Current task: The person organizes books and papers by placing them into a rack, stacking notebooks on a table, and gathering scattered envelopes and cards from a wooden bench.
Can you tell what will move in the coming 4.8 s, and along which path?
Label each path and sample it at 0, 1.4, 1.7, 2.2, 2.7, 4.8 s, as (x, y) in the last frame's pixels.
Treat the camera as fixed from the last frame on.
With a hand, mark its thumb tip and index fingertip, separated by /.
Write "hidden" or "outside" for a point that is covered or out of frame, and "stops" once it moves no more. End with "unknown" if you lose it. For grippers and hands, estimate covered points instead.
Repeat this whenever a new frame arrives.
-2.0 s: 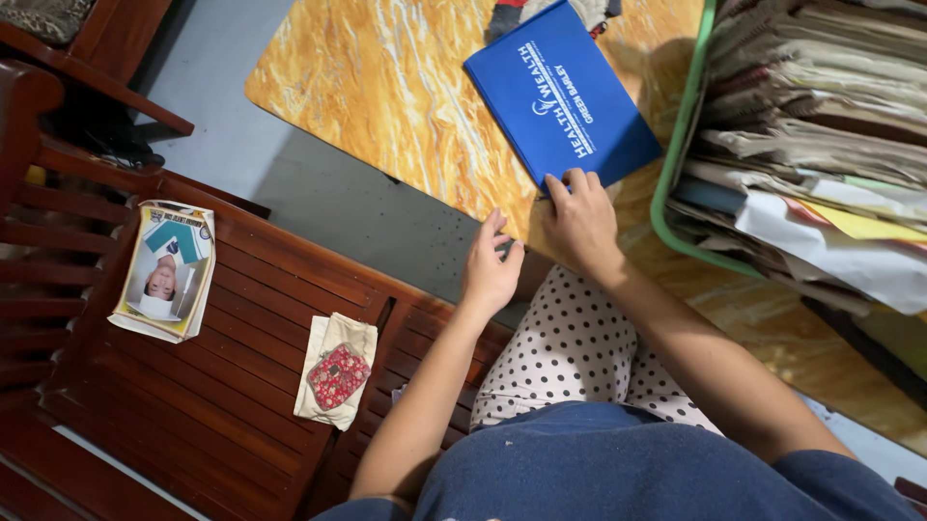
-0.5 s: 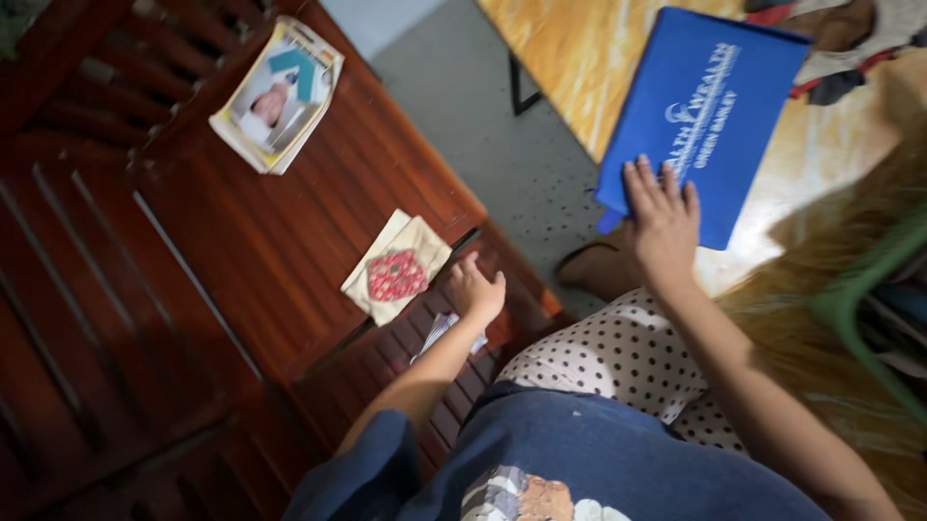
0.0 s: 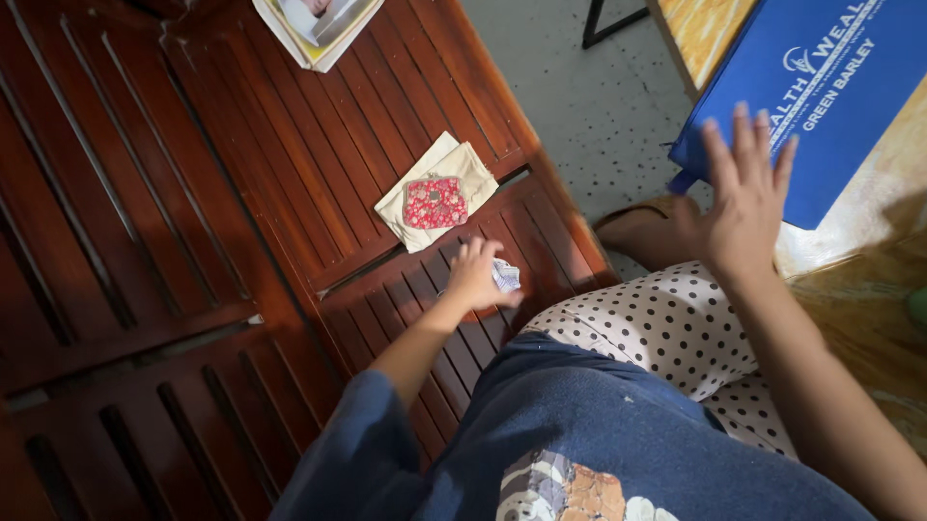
blue Health & Wealth pouch: (808, 80) (808, 80) (837, 100) (786, 131) (907, 154) hidden
small crumpled white paper: (503, 275) (475, 266) (475, 266) hidden hidden hidden
left hand: (502, 274)/(493, 244) (619, 189)/(603, 155) (709, 164)/(690, 135) (695, 173)/(685, 168) (748, 180)/(757, 156) outside
right hand: (681, 194)/(705, 128) (679, 209)/(685, 178) (736, 201)/(775, 159) (788, 201)/(871, 181) (890, 252)/(893, 225) unknown

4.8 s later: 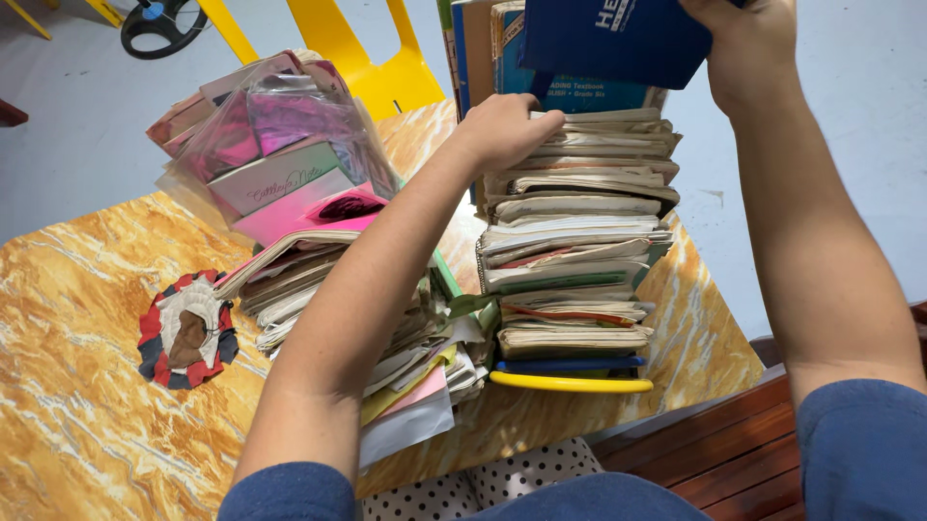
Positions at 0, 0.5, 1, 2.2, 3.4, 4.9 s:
blue Health & Wealth pouch: (620, 32) (532, 40) (573, 49) (556, 49) (571, 59) (571, 47)
left hand: (556, 116)/(534, 109) (550, 128)/(530, 131) (532, 113)/(467, 51) (533, 107)/(465, 87) (509, 106)/(499, 102) (485, 173)/(481, 171)
right hand: outside (603, 100)/(605, 95) (620, 140)/(618, 127) (612, 75)/(604, 73) (622, 97)/(616, 90) (628, 124)/(630, 104)

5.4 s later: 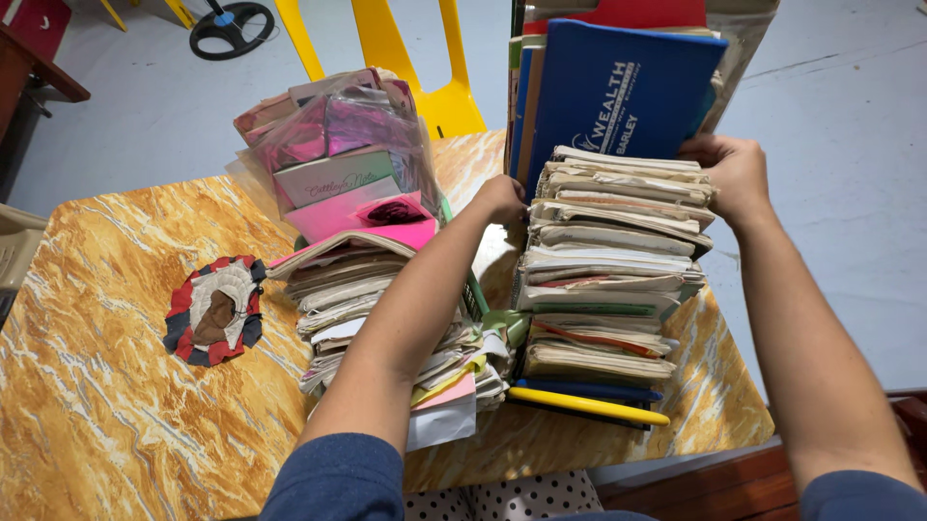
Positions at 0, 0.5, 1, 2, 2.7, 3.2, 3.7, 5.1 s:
blue Health & Wealth pouch: (626, 94) (627, 92) (597, 185) stops
round red, black and white rag: (214, 310) (214, 310) (214, 310) (214, 310) (214, 310) (214, 310) (214, 310) (24, 408)
green basket of notebooks and papers: (368, 260) (368, 260) (368, 260) (368, 260) (408, 290) (429, 278) (363, 310) (232, 320)
left hand: (527, 211)/(519, 207) (528, 210)/(522, 203) (537, 208)/(544, 174) outside/(229, 486) (346, 371)/(325, 353) (365, 357)/(347, 330) (292, 378)/(280, 367) (29, 398)/(2, 397)
right hand: (671, 170)/(677, 157) (671, 163)/(683, 151) (654, 205)/(656, 171) outside/(236, 501) (353, 457)/(349, 422) (475, 403)/(473, 383) (464, 434)/(462, 420) (362, 444)/(357, 418)

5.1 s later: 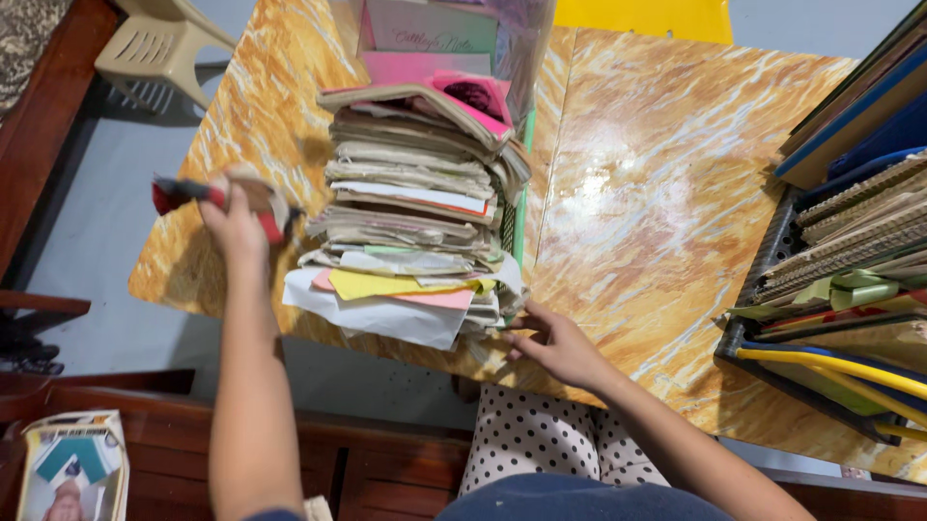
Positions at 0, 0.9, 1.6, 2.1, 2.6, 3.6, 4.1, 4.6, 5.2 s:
round red, black and white rag: (232, 200) (602, 281) (644, 154) (683, 162) (592, 205) (654, 248) (695, 200) (613, 168) (644, 255)
left hand: (237, 192)/(218, 185) (585, 290)/(585, 237) (627, 217)/(611, 174) (612, 223)/(575, 190) (614, 231)/(585, 199) (647, 279)/(638, 241) (686, 211)/(685, 183) (620, 193)/(601, 161) (633, 284)/(621, 253)
right hand: (514, 338)/(510, 310) (588, 324)/(609, 272) (627, 153)/(644, 135) (673, 144)/(694, 124) (570, 207)/(567, 179) (631, 251)/(641, 217) (676, 186)/(698, 162) (592, 171)/(596, 140) (628, 267)/(632, 230)

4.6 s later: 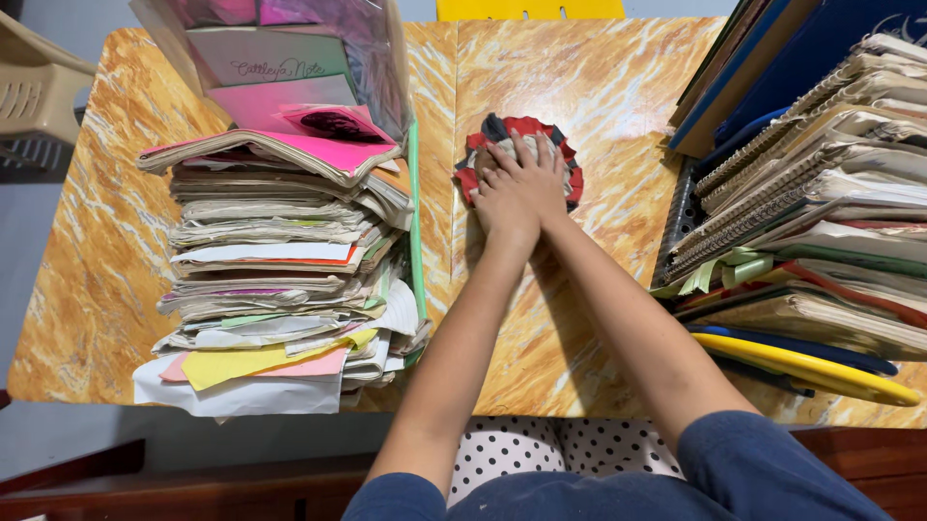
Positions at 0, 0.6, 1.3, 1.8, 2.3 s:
round red, black and white rag: (519, 168) (559, 257) (529, 225) (553, 184) (580, 227)
left hand: (524, 196)/(501, 166) (550, 289)/(534, 259) (515, 250)/(499, 222) (539, 197)/(530, 170) (564, 246)/(560, 208)
right hand: (494, 177)/(492, 145) (539, 275)/(535, 237) (502, 244)/(499, 205) (536, 186)/(542, 155) (561, 234)/(567, 196)

